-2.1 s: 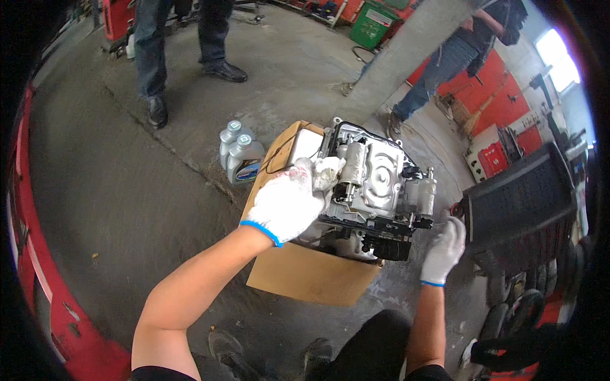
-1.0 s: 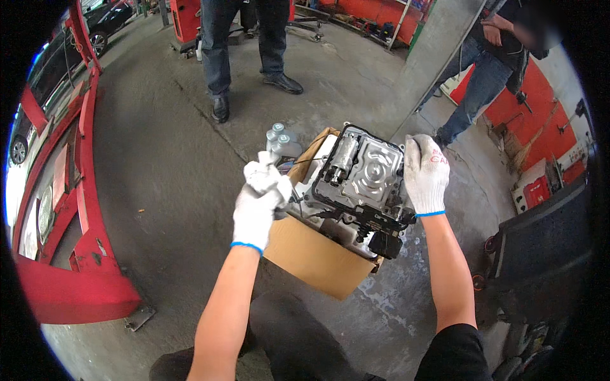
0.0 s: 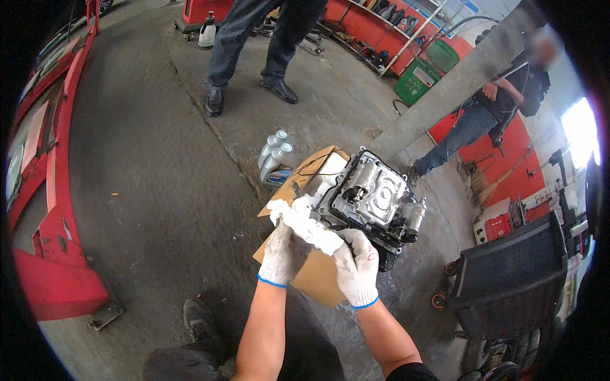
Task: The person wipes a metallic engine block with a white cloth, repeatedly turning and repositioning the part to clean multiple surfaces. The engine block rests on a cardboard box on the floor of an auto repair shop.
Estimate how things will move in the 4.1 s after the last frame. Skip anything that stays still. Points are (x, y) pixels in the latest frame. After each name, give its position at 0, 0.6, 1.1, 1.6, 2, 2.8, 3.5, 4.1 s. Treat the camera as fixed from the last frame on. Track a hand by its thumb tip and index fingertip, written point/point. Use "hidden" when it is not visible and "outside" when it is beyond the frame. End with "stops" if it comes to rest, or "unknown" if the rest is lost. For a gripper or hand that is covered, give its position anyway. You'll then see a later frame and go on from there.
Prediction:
white cloth: (305, 225) (313, 225) (300, 231) (326, 197) (345, 227) (333, 217) (343, 228) (355, 251)
left hand: (286, 215)/(303, 206) (303, 218)/(305, 207) (308, 238)/(307, 225) (326, 196)/(320, 190) (339, 224)/(339, 214) (337, 215)/(332, 207) (353, 233)/(354, 222) (356, 249)/(358, 239)
right hand: (335, 240)/(336, 236) (331, 234)/(329, 223) (315, 244)/(322, 225) (423, 182)/(425, 181) (420, 183)/(423, 184) (417, 181)/(418, 184) (416, 183)/(419, 187) (415, 184)/(419, 190)

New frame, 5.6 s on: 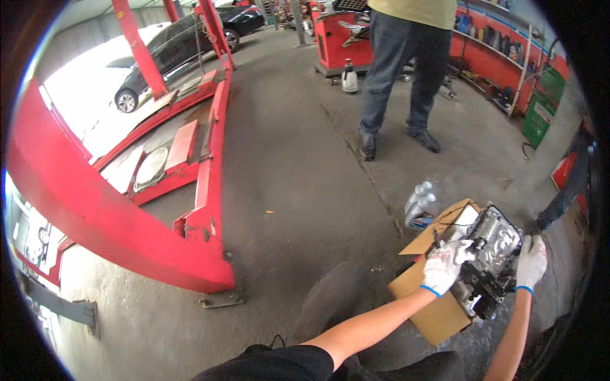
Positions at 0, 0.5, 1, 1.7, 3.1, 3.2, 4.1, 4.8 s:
white cloth: (461, 251) (433, 251) (447, 240) (450, 236) (467, 221) (470, 224) (471, 219) (428, 235)
left hand: (460, 251)/(460, 246) (427, 256)/(427, 253) (447, 246)/(446, 240) (446, 243)/(449, 225) (467, 227)/(465, 216) (470, 231)/(469, 221) (470, 223)/(476, 218) (429, 233)/(431, 223)

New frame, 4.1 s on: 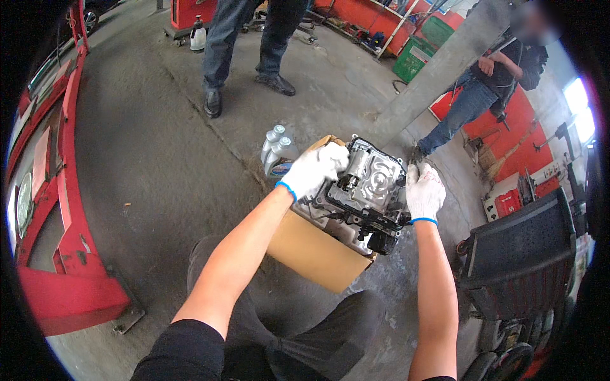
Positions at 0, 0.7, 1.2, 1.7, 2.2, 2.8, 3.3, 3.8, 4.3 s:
white cloth: (335, 157) (286, 183) (289, 187) (334, 176) (330, 149) (288, 154) (324, 177) (320, 182) (323, 175)
left hand: (334, 162)/(340, 156) (286, 181)/(287, 170) (287, 194)/(289, 184) (333, 191)/(331, 176) (331, 157)/(323, 150) (290, 157)/(289, 144) (309, 155)/(326, 161) (321, 179)/(320, 175) (322, 178)/(326, 167)
right hand: (413, 166)/(419, 170) (418, 169)/(422, 171) (428, 172)/(431, 176) (425, 173)/(428, 178) (420, 171)/(423, 178) (425, 174)/(427, 179) (429, 177)/(430, 180) (430, 176)/(427, 178) (437, 179)/(433, 180)

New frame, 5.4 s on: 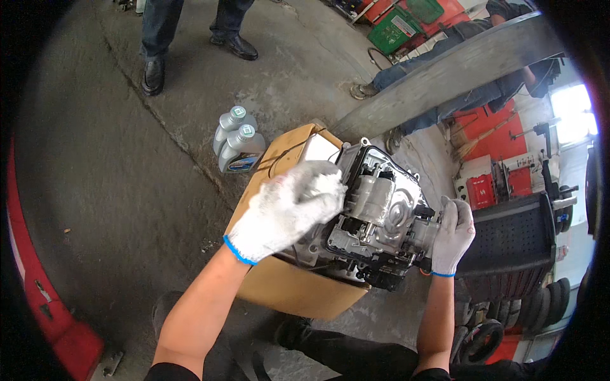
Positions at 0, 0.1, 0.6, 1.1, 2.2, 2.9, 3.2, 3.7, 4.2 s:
white cloth: (327, 190) (338, 199) (339, 195) (361, 138) (358, 136) (335, 124) (364, 128) (359, 141) (363, 138)
left hand: (324, 200)/(329, 176) (340, 205)/(343, 186) (331, 201)/(341, 187) (367, 142)/(353, 137) (363, 141)/(346, 134) (322, 127)/(320, 120) (354, 133)/(348, 123) (350, 155)/(345, 136) (354, 143)/(344, 134)

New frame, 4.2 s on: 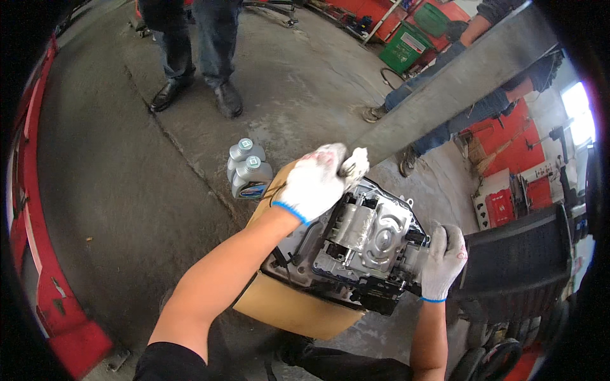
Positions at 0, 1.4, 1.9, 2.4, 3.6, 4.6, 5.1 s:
white cloth: (355, 167) (342, 116) (260, 219) (388, 291) (388, 317) (374, 326) (417, 333)
left hand: (345, 172)/(337, 164) (344, 128)/(342, 122) (249, 202)/(271, 201) (371, 312)/(381, 298) (371, 335)/(367, 296) (348, 327)/(368, 293) (375, 330)/(369, 288)
right hand: (440, 229)/(437, 230) (441, 226)/(439, 227) (452, 237)/(452, 230) (410, 313)/(415, 295) (366, 362)/(379, 348) (412, 331)/(400, 319) (451, 336)/(441, 314)

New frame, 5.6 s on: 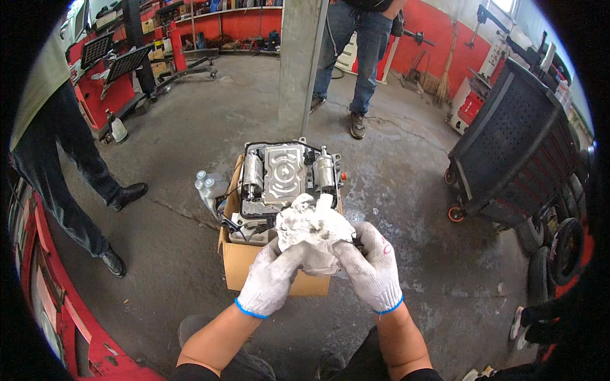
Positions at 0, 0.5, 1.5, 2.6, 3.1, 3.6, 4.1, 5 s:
white cloth: (313, 231) (302, 227) (312, 263) (313, 249) (313, 246) (283, 245) (213, 216) (243, 204)
left hand: (302, 244)/(308, 236) (281, 254)/(276, 225) (312, 273)/(308, 236) (307, 252)/(308, 245) (316, 258)/(313, 250) (278, 243)/(274, 231) (209, 213)/(206, 207) (251, 205)/(243, 197)
right hand: (339, 243)/(338, 232) (352, 232)/(360, 217) (318, 267)/(316, 247) (317, 257)/(319, 247) (324, 246)/(326, 242) (308, 248)/(308, 240) (351, 222)/(341, 209) (338, 216)/(354, 201)

